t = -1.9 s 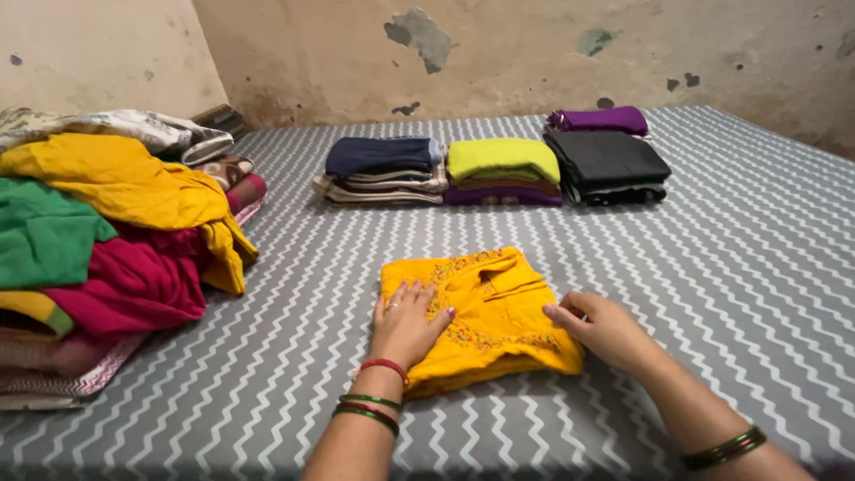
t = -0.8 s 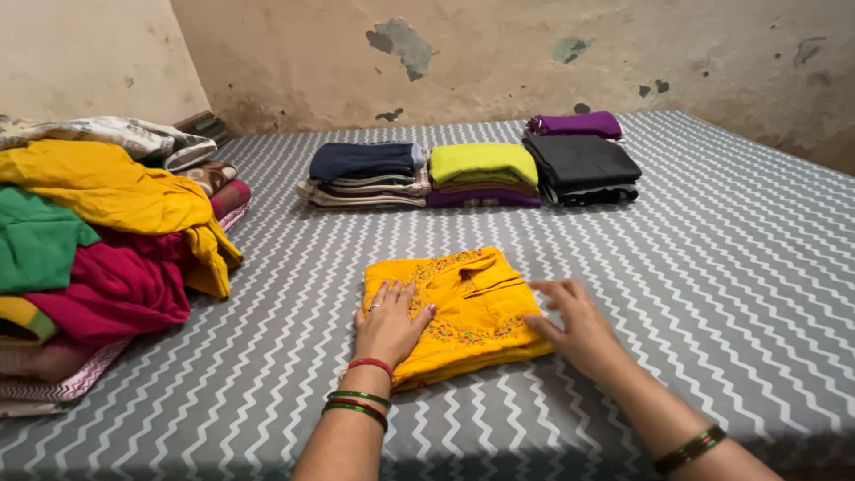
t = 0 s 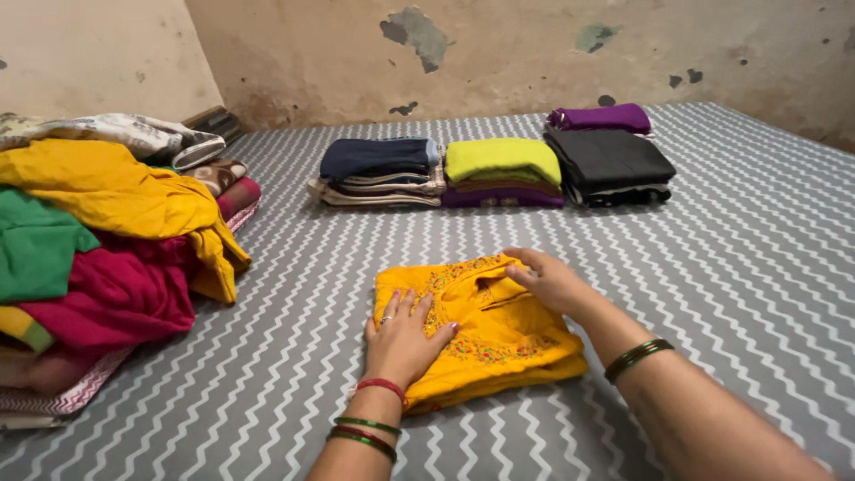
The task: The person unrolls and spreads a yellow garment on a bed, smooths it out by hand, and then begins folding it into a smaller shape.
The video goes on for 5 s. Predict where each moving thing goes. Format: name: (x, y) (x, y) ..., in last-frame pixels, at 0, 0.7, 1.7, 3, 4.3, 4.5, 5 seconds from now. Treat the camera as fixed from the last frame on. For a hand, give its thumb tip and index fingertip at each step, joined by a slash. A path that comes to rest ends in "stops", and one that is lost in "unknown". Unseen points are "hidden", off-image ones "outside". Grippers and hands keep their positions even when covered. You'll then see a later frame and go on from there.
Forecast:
folded yellow embroidered top: (477, 327) (477, 327) (475, 324) (478, 331) (542, 161) (528, 152) (505, 148)
left hand: (453, 328)/(428, 296) (458, 331)/(438, 298) (389, 321)/(393, 331) (406, 335)/(387, 288) (491, 175)/(488, 152) (482, 165)/(480, 145) (465, 169)/(463, 159)
right hand: (507, 269)/(503, 253) (580, 364)/(556, 349) (522, 286)/(537, 303) (519, 303)/(509, 279) (584, 149)/(575, 134) (565, 142)/(557, 129) (540, 148)/(535, 140)

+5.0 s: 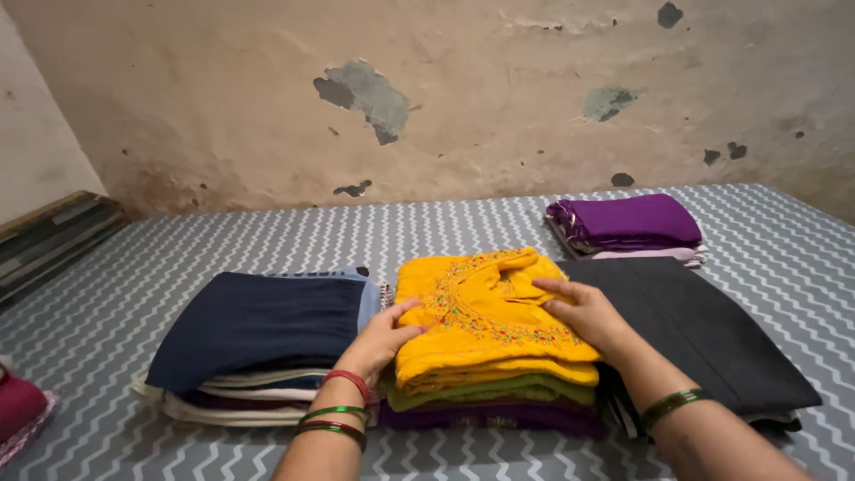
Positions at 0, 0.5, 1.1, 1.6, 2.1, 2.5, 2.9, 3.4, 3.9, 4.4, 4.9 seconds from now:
left hand: (423, 331)/(422, 304) (370, 414)/(348, 382) outside outside unknown
right hand: (545, 305)/(534, 286) (601, 389)/(610, 375) outside outside outside outside outside (268, 480)/(319, 464) outside outside outside

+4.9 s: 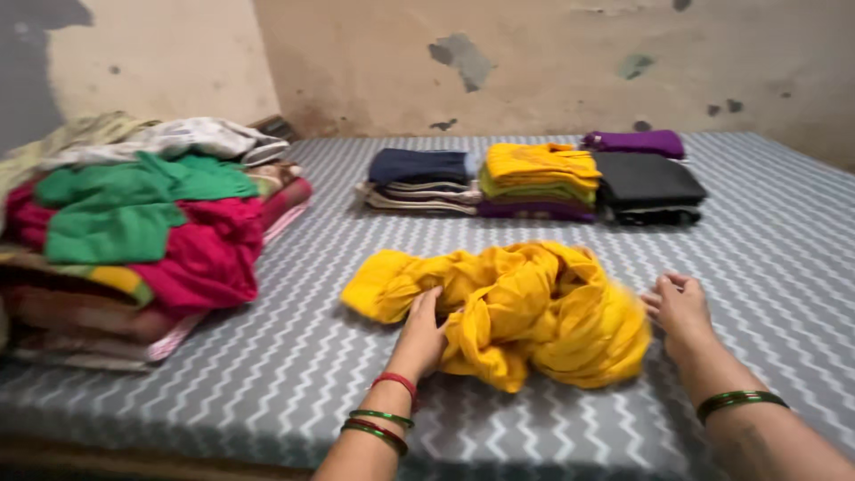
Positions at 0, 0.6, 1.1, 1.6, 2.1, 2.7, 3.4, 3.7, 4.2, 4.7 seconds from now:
plain yellow pants: (514, 310) (491, 355) (515, 345) (609, 269) (631, 274) (635, 281) (642, 266) (614, 275) (589, 293) (566, 289)
left hand: (458, 315)/(438, 290) (440, 305)/(429, 313) (496, 267)/(505, 248) (517, 278)/(488, 247) (525, 352)/(512, 305) (577, 325)/(573, 318) (554, 362)/(545, 326) (392, 250)/(393, 245) (367, 296)/(349, 285) (443, 305)/(437, 276)
right hand: (660, 275)/(663, 272) (529, 359)/(520, 346) (531, 272)/(538, 254) (701, 199)/(719, 193) (558, 338)/(558, 297) (558, 375)/(563, 341) (730, 271)/(704, 252) (746, 257)/(737, 248) (569, 360)/(554, 366) (509, 369)/(490, 368)

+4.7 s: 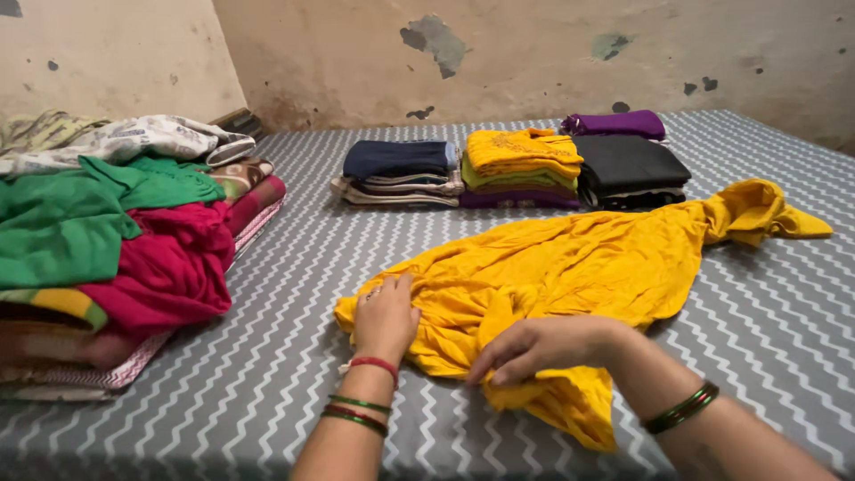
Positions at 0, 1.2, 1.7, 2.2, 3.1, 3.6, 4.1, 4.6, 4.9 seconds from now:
plain yellow pants: (548, 281) (480, 252) (495, 240) (486, 266) (444, 260) (454, 279) (454, 264) (472, 279) (451, 277)
left hand: (419, 306)/(410, 277) (356, 263)/(341, 238) (412, 315)/(407, 304) (312, 277)/(326, 277) (298, 264)/(289, 239) (471, 281)/(481, 256) (459, 287)/(472, 262) (461, 286)/(473, 264) (400, 219)/(395, 213)
right hand: (496, 373)/(476, 372) (419, 205)/(415, 184) (468, 275)/(470, 267) (337, 334)/(335, 333) (445, 285)/(454, 267) (506, 283)/(508, 281) (527, 211)/(521, 185) (539, 255)/(544, 245) (467, 234)/(464, 219)

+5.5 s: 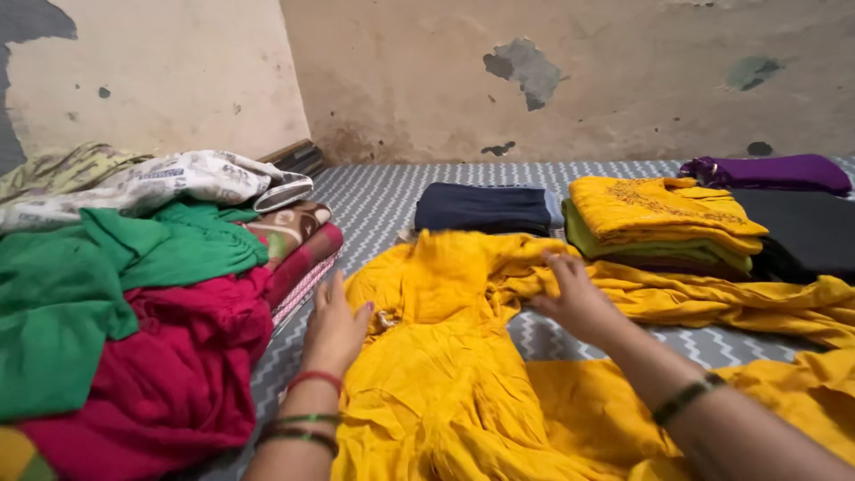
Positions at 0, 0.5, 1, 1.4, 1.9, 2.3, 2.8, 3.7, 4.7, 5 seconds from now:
plain yellow pants: (514, 367) (556, 408) (576, 420) (588, 428) (596, 438) (587, 441) (595, 425) outside outside outside
left hand: (368, 305)/(336, 272) (367, 477)/(341, 431) outside/(449, 440) outside outside outside outside/(707, 480) outside outside outside
right hand: (533, 299)/(544, 252) (576, 461)/(565, 418) outside/(690, 404) outside outside outside outside outside outside outside

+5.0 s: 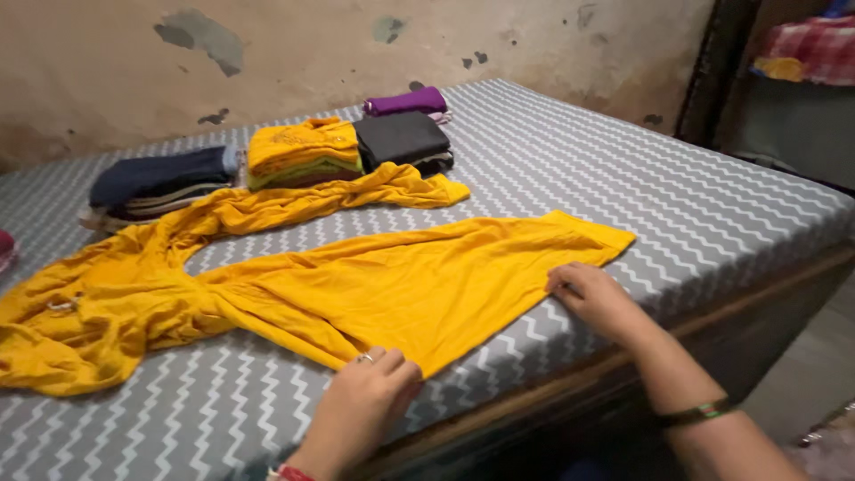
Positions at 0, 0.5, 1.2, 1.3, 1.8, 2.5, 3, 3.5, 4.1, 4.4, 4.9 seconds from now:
plain yellow pants: (327, 287) (329, 290) (329, 295) (331, 297) (332, 294) (308, 312) (308, 313) (290, 304) (289, 296) stops
left hand: (415, 385)/(406, 379) (370, 385)/(358, 373) (306, 381)/(320, 356) (295, 360)/(315, 329) (299, 356)/(308, 342) (303, 432)/(284, 421) (362, 404)/(365, 391) (380, 324)/(376, 321) (347, 255)/(349, 253) (339, 267)/(341, 259) (363, 280)/(361, 280)
right hand: (554, 288)/(554, 284) (410, 380)/(405, 354) (435, 380)/(429, 364) (429, 387)/(427, 373) (434, 385)/(428, 377) (461, 368)/(445, 351) (535, 309)/(531, 302) (515, 250)/(519, 246) (410, 254)/(412, 246) (410, 251)/(404, 245) (400, 238)/(400, 242)

